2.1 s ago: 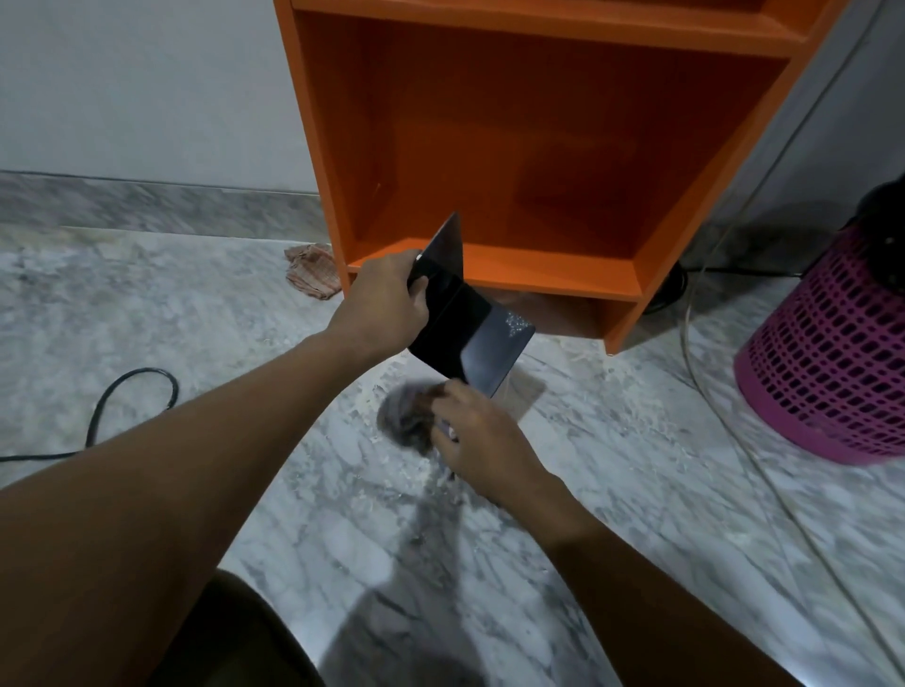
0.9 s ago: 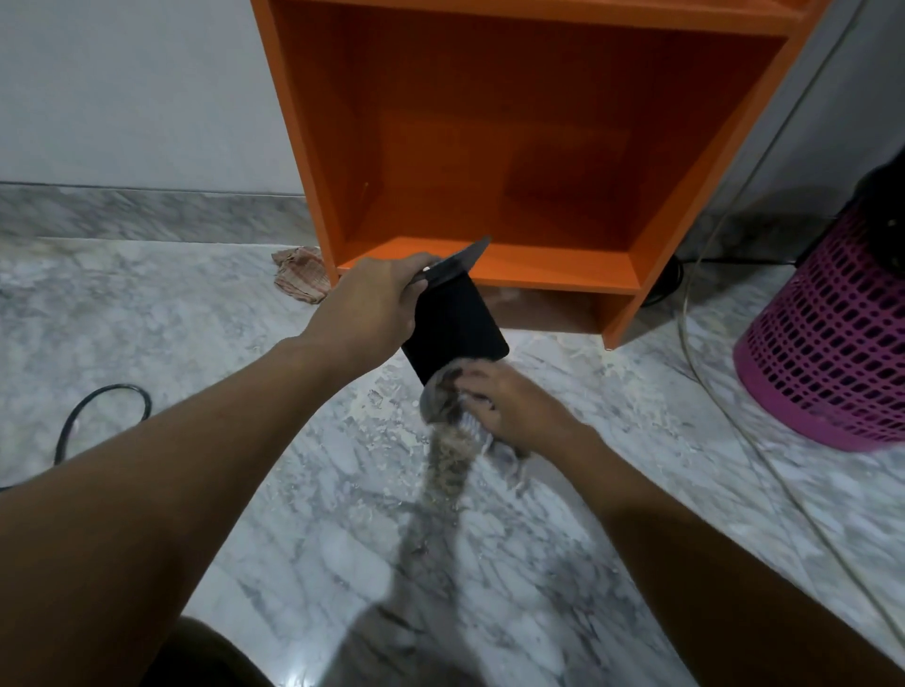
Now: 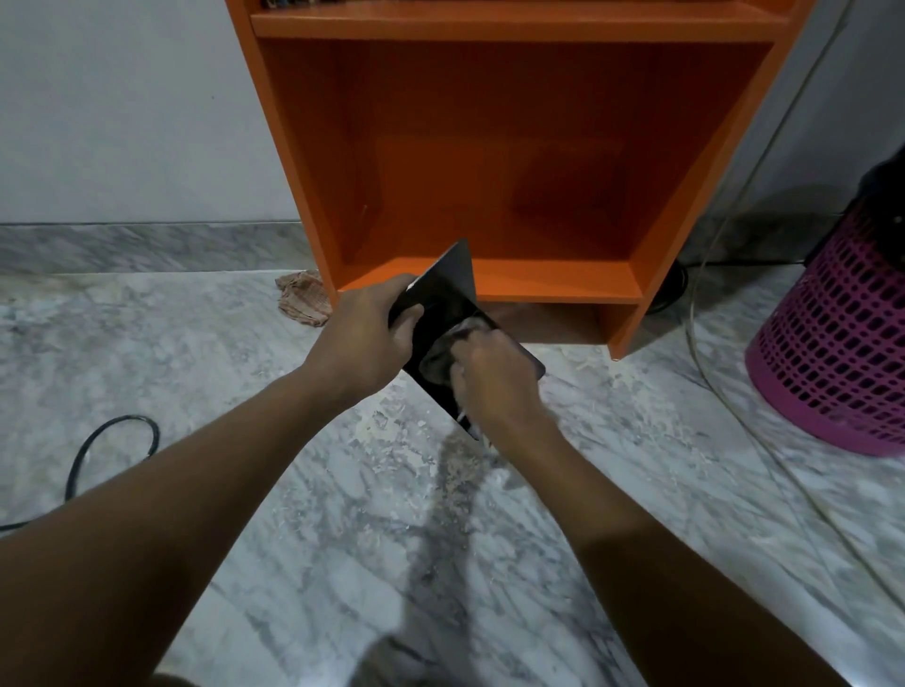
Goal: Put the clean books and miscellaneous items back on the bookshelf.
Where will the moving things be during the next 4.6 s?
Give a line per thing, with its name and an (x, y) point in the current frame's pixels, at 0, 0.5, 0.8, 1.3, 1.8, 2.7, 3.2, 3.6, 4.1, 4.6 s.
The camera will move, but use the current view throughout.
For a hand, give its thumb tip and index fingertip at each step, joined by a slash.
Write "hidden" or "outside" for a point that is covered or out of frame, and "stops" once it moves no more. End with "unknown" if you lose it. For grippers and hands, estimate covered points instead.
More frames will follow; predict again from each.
black metal bookend: (443, 309) (431, 316) (437, 315) (411, 384) (393, 378) (409, 303) (388, 330) (383, 341) (391, 348) (399, 334)
white and blue checked rag: (447, 354) (459, 463) (475, 422) (507, 400) (441, 372) (396, 365) (378, 391) (378, 472) (511, 390) (461, 420)
left hand: (420, 304)/(433, 290) (374, 275)/(380, 254) (376, 302)/(380, 285) (383, 358)/(397, 369) (392, 334)/(407, 341) (382, 311)/(399, 319) (359, 305)/(375, 304) (362, 293)/(380, 294) (364, 319)/(375, 313) (375, 310)/(387, 293)
right hand: (462, 359)/(462, 360) (467, 412)/(470, 434) (488, 357)/(492, 394) (490, 342)/(478, 344) (451, 328)/(447, 303) (414, 373)/(388, 347) (418, 404)/(384, 387) (405, 479)/(383, 473) (531, 341)/(534, 326) (474, 366)/(466, 375)

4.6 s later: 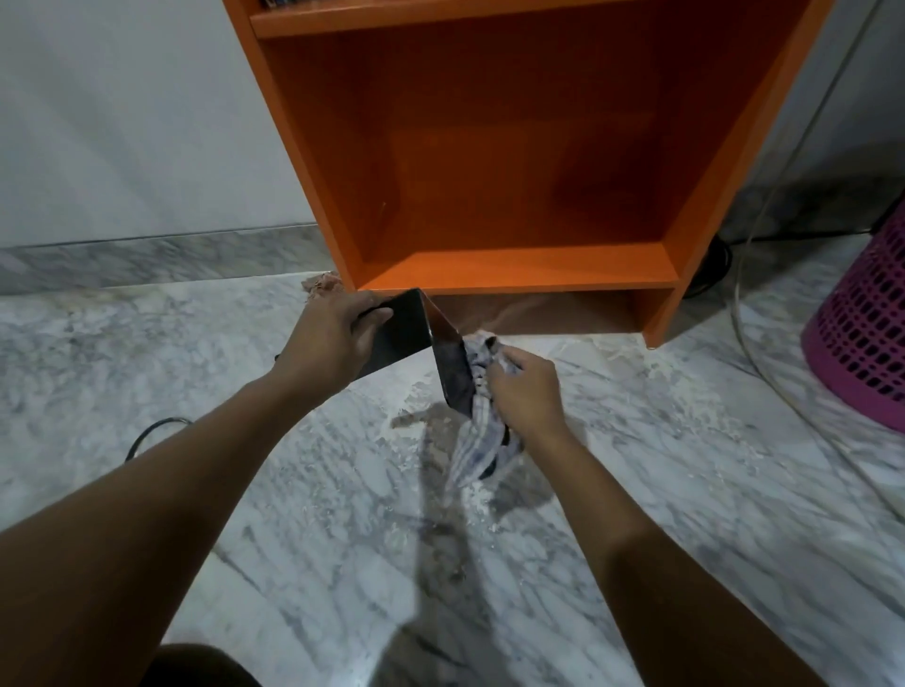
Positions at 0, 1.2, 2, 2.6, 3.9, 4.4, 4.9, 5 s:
black metal bookend: (413, 331) (431, 350) (391, 426) (406, 348) (437, 384) (419, 380) (385, 291) (404, 295)
white and blue checked rag: (482, 418) (508, 425) (384, 364) (381, 401) (482, 415) (450, 359) (413, 346) (419, 356)
left hand: (387, 308)/(399, 290) (369, 284)/(395, 311) (395, 310)/(411, 321) (390, 302)/(406, 297) (408, 317)/(424, 297) (408, 309)/(427, 296) (394, 314)/(408, 325) (400, 313)/(418, 324)
right hand: (493, 361)/(485, 371) (495, 352)/(483, 352) (413, 379)/(374, 350) (422, 413)/(377, 392) (519, 373)/(532, 345) (459, 386)/(452, 349) (427, 355)/(418, 325) (425, 364)/(414, 339)

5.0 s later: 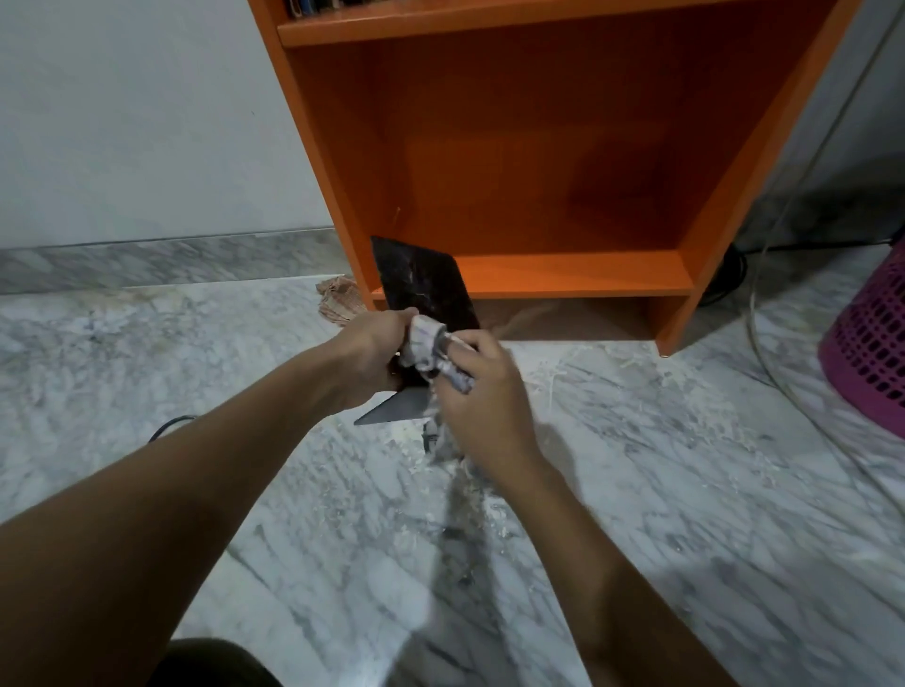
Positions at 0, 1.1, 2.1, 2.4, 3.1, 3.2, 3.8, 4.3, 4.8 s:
black metal bookend: (420, 297) (452, 375) (465, 429) (462, 406) (475, 274) (489, 273) outside outside outside
white and blue checked rag: (434, 358) (513, 449) (500, 324) (552, 442) (523, 368) (522, 310) outside outside outside
row of books: (322, 7) (322, 7) (322, 7) (322, 7) (322, 7) (322, 7) (322, 7) outside outside
left hand: (416, 316)/(433, 327) (448, 384)/(462, 354) (453, 424)/(483, 396) (436, 416)/(463, 389) (451, 339)/(468, 311) (441, 337)/(455, 307) outside outside outside
right hand: (440, 366)/(429, 341) (519, 376)/(531, 402) (504, 337)/(501, 315) (562, 384)/(556, 391) (503, 263)/(507, 306) (517, 217)/(526, 270) outside outside outside

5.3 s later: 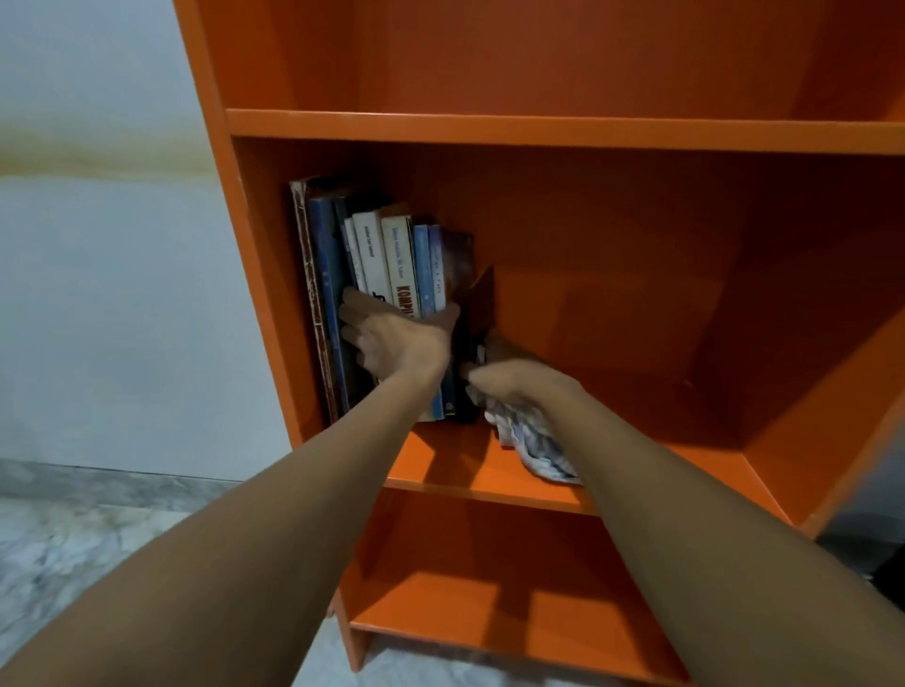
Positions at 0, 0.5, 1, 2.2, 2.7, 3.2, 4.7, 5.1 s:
black metal bookend: (475, 340) (456, 350) (454, 344) (447, 330) (448, 331) (448, 331) hidden hidden
white and blue checked rag: (534, 442) (514, 444) (521, 448) (555, 425) (570, 425) (615, 443) (443, 468) (313, 573)
row of books: (389, 297) (386, 302) (394, 315) (379, 294) (378, 297) (361, 309) stops
left hand: (450, 302)/(364, 299) (426, 344)/(343, 293) (360, 364)/(351, 355) (431, 372)/(416, 295) (431, 373)/(415, 295) (434, 374)/(417, 300) (280, 392)/(293, 374) (276, 435)/(298, 429)
right hand: (459, 380)/(472, 362) (455, 398)/(459, 387) (455, 395)/(463, 417) (435, 384)/(440, 366) (507, 344)/(503, 344) (562, 384)/(568, 362) (460, 420)/(435, 394) (319, 490)/(299, 463)

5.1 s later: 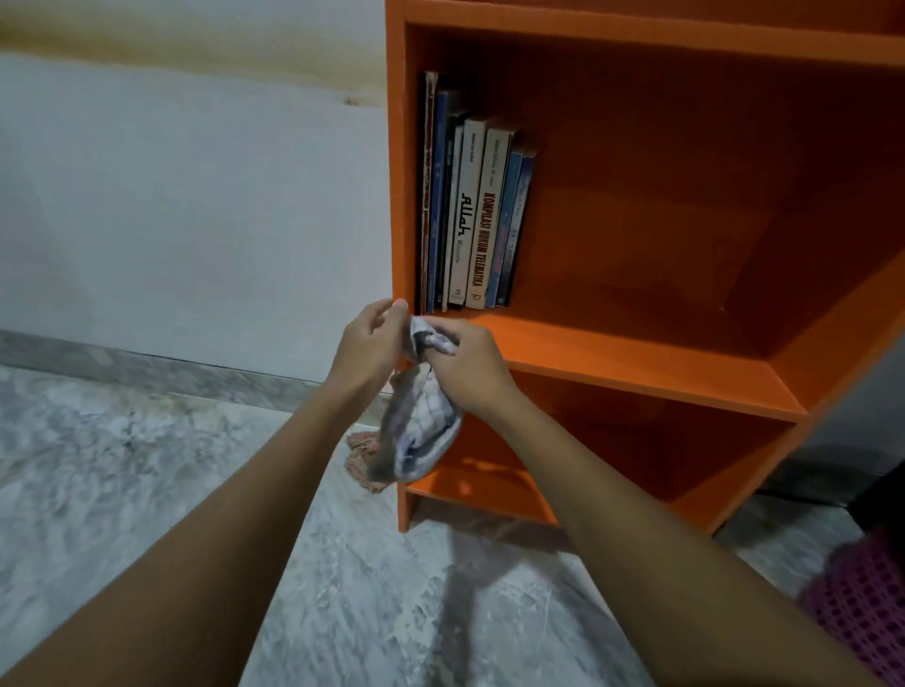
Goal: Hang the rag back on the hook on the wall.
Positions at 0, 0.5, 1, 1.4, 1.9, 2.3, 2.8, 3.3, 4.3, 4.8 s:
white and blue checked rag: (421, 408) (411, 347) outside hidden hidden hidden hidden hidden outside outside
left hand: (400, 296)/(406, 301) (425, 307)/(419, 339) outside unknown
right hand: (428, 346)/(410, 324) (398, 230)/(444, 263) outside unknown

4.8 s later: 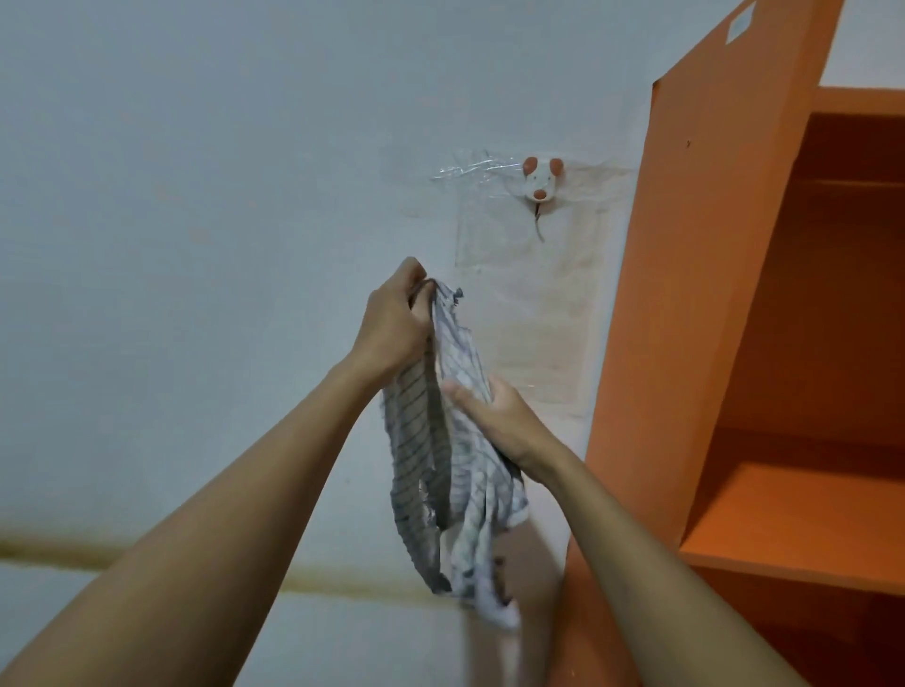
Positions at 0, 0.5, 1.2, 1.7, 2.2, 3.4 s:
white and blue checked rag: (450, 446) (444, 433) (481, 405) (474, 372) (502, 345) (529, 181)
left hand: (426, 276)/(420, 290) (429, 351)/(415, 317) (432, 319)/(434, 333) (481, 376)/(450, 374) (455, 277)/(470, 287) (503, 191)/(517, 167)
right hand: (439, 384)/(438, 387) (479, 367)/(464, 368) (471, 436)/(481, 415) (501, 335)/(507, 345) (509, 288)/(502, 300) (582, 183)/(571, 148)

